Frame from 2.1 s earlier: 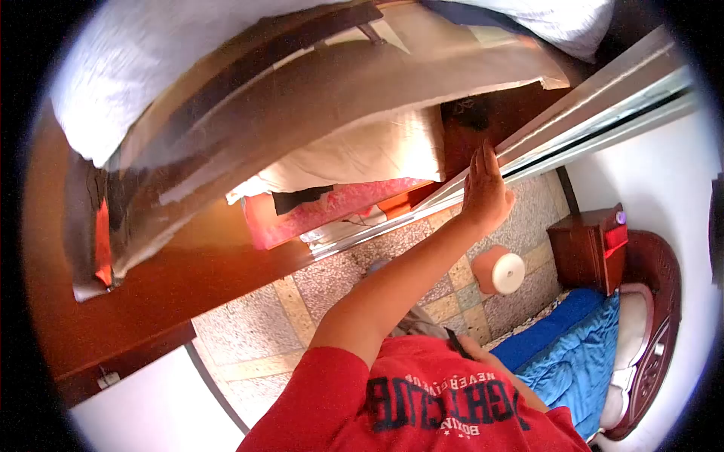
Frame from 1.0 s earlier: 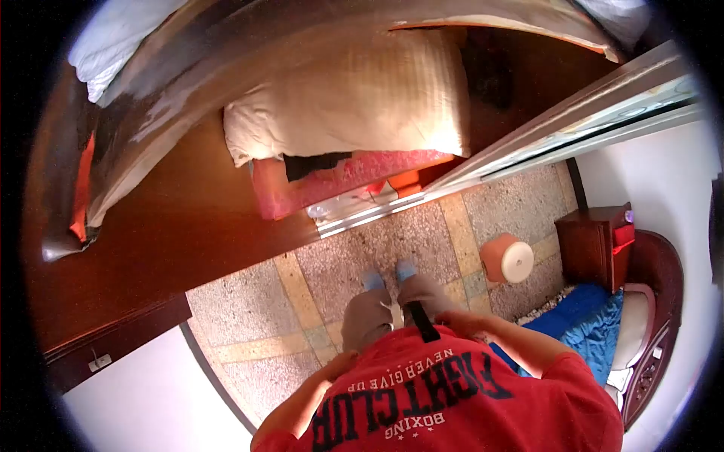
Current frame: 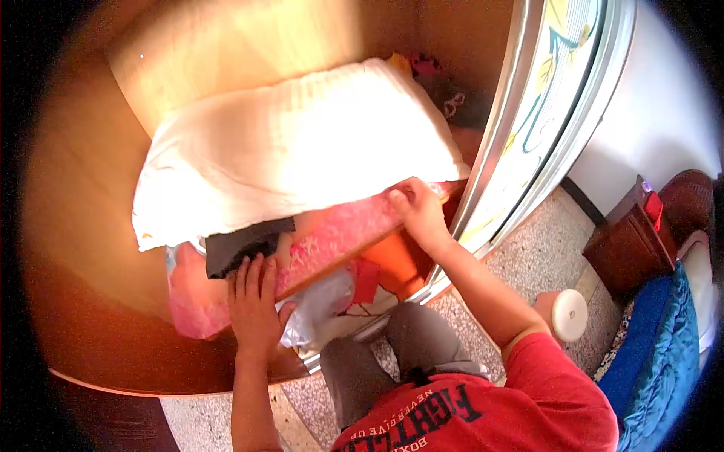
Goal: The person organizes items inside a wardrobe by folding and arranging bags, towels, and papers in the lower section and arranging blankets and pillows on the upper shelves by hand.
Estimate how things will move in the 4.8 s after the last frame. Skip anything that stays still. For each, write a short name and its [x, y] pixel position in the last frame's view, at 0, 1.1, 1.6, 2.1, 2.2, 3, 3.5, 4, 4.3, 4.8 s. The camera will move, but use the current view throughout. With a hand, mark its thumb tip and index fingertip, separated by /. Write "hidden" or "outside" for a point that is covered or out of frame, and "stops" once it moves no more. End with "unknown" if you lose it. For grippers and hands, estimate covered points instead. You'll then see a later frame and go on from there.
white pillow: [300, 147] [244, 104] [239, 110] [236, 116] [237, 116] [229, 118] [260, 131] [276, 170] stops
yellow tote bag with black handles: [399, 63] [399, 63] [399, 63] [399, 63] [372, 74] [346, 27] [404, 298] [391, 298] [394, 286] [394, 309]
left hand: [289, 300]/[269, 260] [281, 156]/[291, 123] [249, 124]/[244, 97] [249, 129]/[242, 104] [249, 130]/[242, 105] [256, 134]/[245, 108] [300, 160]/[309, 131] [335, 197]/[345, 173] [379, 323]/[371, 285] [329, 341]/[330, 337]
right hand: [393, 197]/[396, 192] [292, 64]/[289, 40] [360, 92]/[364, 81] [400, 93]/[406, 84] [392, 91]/[398, 79] [402, 74]/[397, 67] [452, 278]/[441, 261] [422, 276]/[409, 274] [422, 278]/[405, 279] [438, 272]/[421, 273]

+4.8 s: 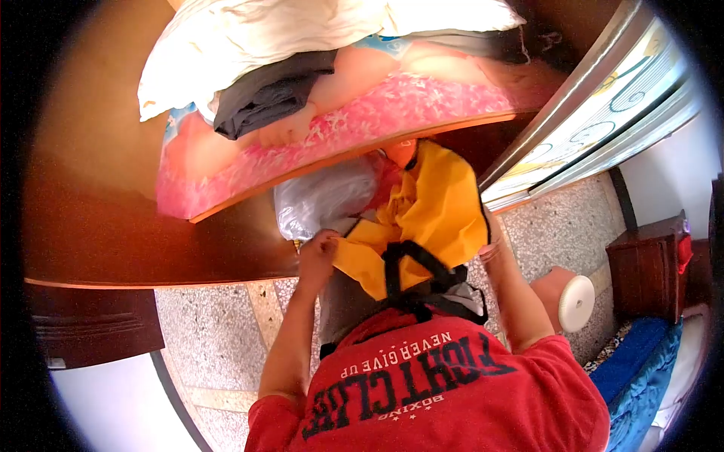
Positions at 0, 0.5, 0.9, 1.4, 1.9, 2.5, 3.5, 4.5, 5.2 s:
yellow tote bag with black handles: [419, 224] [393, 208] [399, 245] [412, 236] [383, 256] [373, 254] [391, 265] [395, 278] [301, 243]
left hand: [334, 243]/[335, 239] [290, 244]/[293, 242] [319, 261]/[315, 259] [348, 235]/[343, 227] [305, 272]/[303, 263] [295, 277]/[295, 271] [337, 248]/[335, 233] [336, 271]/[297, 176] [188, 196]/[181, 183]
right hand: [475, 200]/[455, 194] [474, 204]/[467, 192] [466, 218]/[457, 206] [483, 211]/[466, 204] [463, 254]/[460, 251] [440, 206]/[439, 204] [470, 236]/[474, 231] [486, 232]/[471, 223] [500, 210]/[504, 173]

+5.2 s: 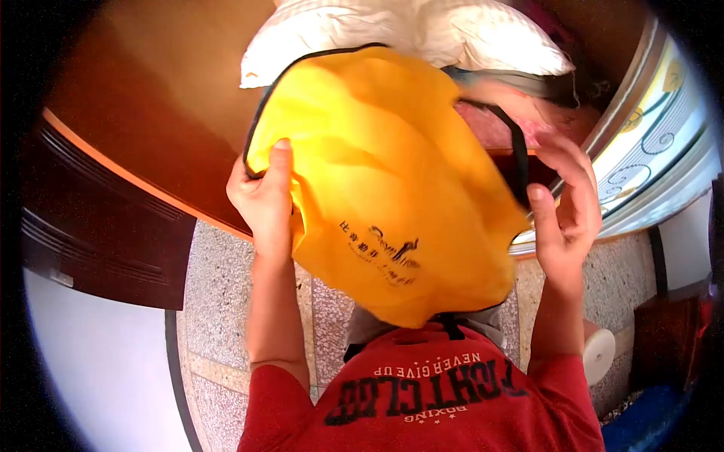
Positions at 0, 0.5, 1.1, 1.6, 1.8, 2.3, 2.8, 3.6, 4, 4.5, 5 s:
yellow tote bag with black handles: [390, 181] [380, 153] [388, 155] [395, 161] [397, 160] [401, 165] [406, 170] [408, 175] [411, 178] [415, 187] [419, 234]
left hand: [290, 144]/[285, 134] [258, 172]/[258, 170] [249, 198]/[258, 196] [256, 204]/[263, 200] [256, 205]/[265, 201] [265, 211]/[271, 205] [265, 213]/[270, 207] [275, 219]/[278, 214] [282, 215]/[278, 204] [304, 194]/[286, 176] [324, 224]/[321, 208]
right hand: [535, 192]/[537, 159] [523, 191]/[520, 175] [553, 159]/[549, 153] [552, 164]/[549, 159] [553, 163]/[550, 157] [552, 168]/[549, 162] [552, 176]/[551, 172] [546, 184]/[545, 180] [546, 185]/[545, 179] [536, 208]/[531, 200] [530, 233]/[535, 209]

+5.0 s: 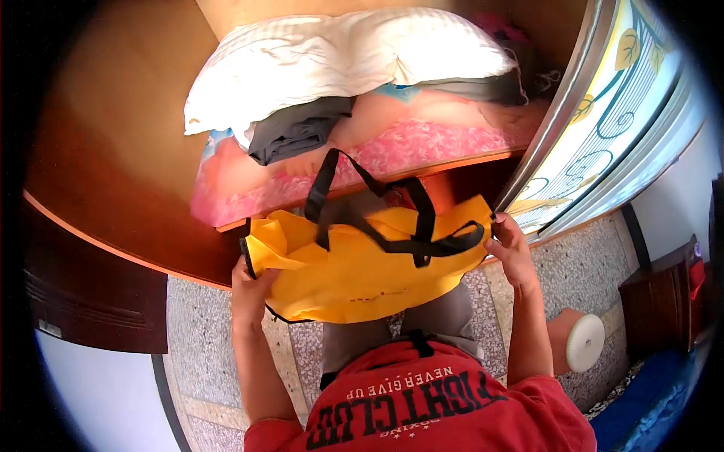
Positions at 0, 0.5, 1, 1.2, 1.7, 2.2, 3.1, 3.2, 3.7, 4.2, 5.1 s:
yellow tote bag with black handles: [368, 262] [379, 269] [378, 261] [384, 283] [389, 306] [391, 302] [403, 273] stops
pink bag with black characters: [496, 25] [496, 25] [496, 25] [496, 25] [496, 25] [496, 25] [496, 25] [496, 25] [497, 30] outside [339, 196]
left hand: [275, 264]/[271, 248] [267, 269]/[276, 268] [241, 275]/[248, 270] [279, 310]/[283, 309] [323, 325]/[319, 326] [370, 319]/[373, 291] [371, 194]/[366, 160] [373, 195]/[363, 162] [375, 205]/[370, 175] [376, 192]/[366, 162] [340, 265]/[338, 238]
right hand: [486, 243]/[489, 217] [501, 231]/[493, 227] [501, 237]/[497, 232] [492, 269]/[487, 268] [461, 285]/[464, 290] [459, 284]/[464, 290] outside outside [498, 38]/[501, 26] outside [426, 248]/[443, 214]

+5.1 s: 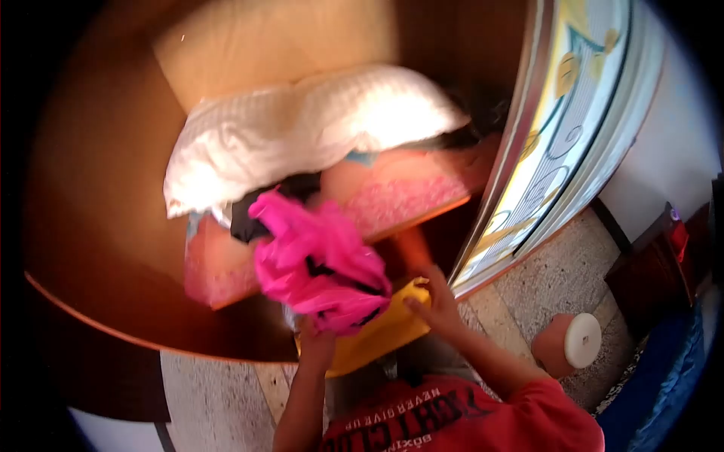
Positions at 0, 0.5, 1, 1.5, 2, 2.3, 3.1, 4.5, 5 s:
pink bag with black characters: [319, 262] [373, 283] [377, 310] [377, 314] [365, 327] [363, 324] [370, 321] [371, 329] [365, 328]
left hand: [331, 326]/[324, 301] [325, 335]/[322, 320] [334, 355]/[307, 329] [315, 348]/[306, 334] [322, 367]/[316, 356] [315, 371]/[310, 362] [321, 371]/[316, 366] [320, 361]/[318, 361] [313, 361]/[312, 366]
right hand: [406, 300]/[417, 266] [425, 274]/[420, 264] [440, 286]/[434, 274] [447, 274]/[440, 269] [408, 344]/[413, 321] [426, 333]/[424, 315] [428, 332]/[427, 317] [446, 308]/[440, 306] [421, 323]/[420, 317]

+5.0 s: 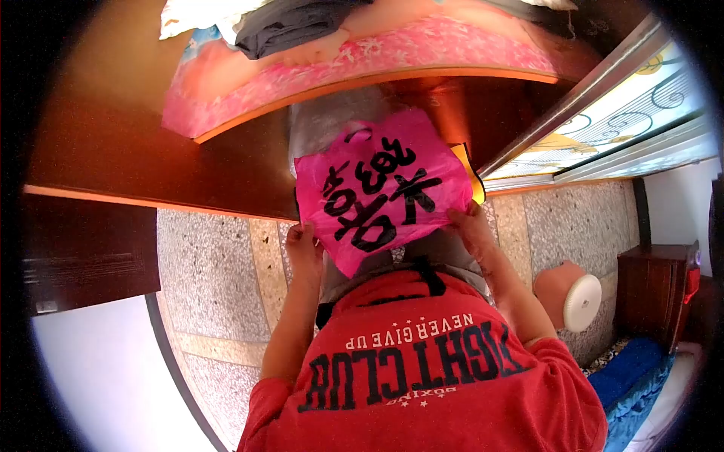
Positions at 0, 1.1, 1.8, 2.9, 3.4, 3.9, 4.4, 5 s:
yellow tote bag with black handles: [468, 173] [468, 173] [468, 173] [468, 173] [468, 173] [468, 173] [468, 173] [378, 179]
pink bag with black characters: [382, 192] [378, 203] [377, 206] [383, 204] [384, 206] [399, 252] [400, 227] [379, 239]
left hand: [311, 222]/[309, 227] [330, 260]/[307, 221] [312, 236]/[301, 209] [359, 240]/[339, 202] [313, 198]/[304, 194] [314, 247]/[305, 223] [317, 248]/[316, 241] [295, 251]/[292, 241]
right hand: [450, 205]/[450, 197] [463, 209]/[467, 199] [460, 180]/[466, 163] [439, 249]/[438, 208] [453, 179]/[455, 172] [481, 208]/[486, 211] [465, 190]/[464, 184] [444, 197]/[450, 177]

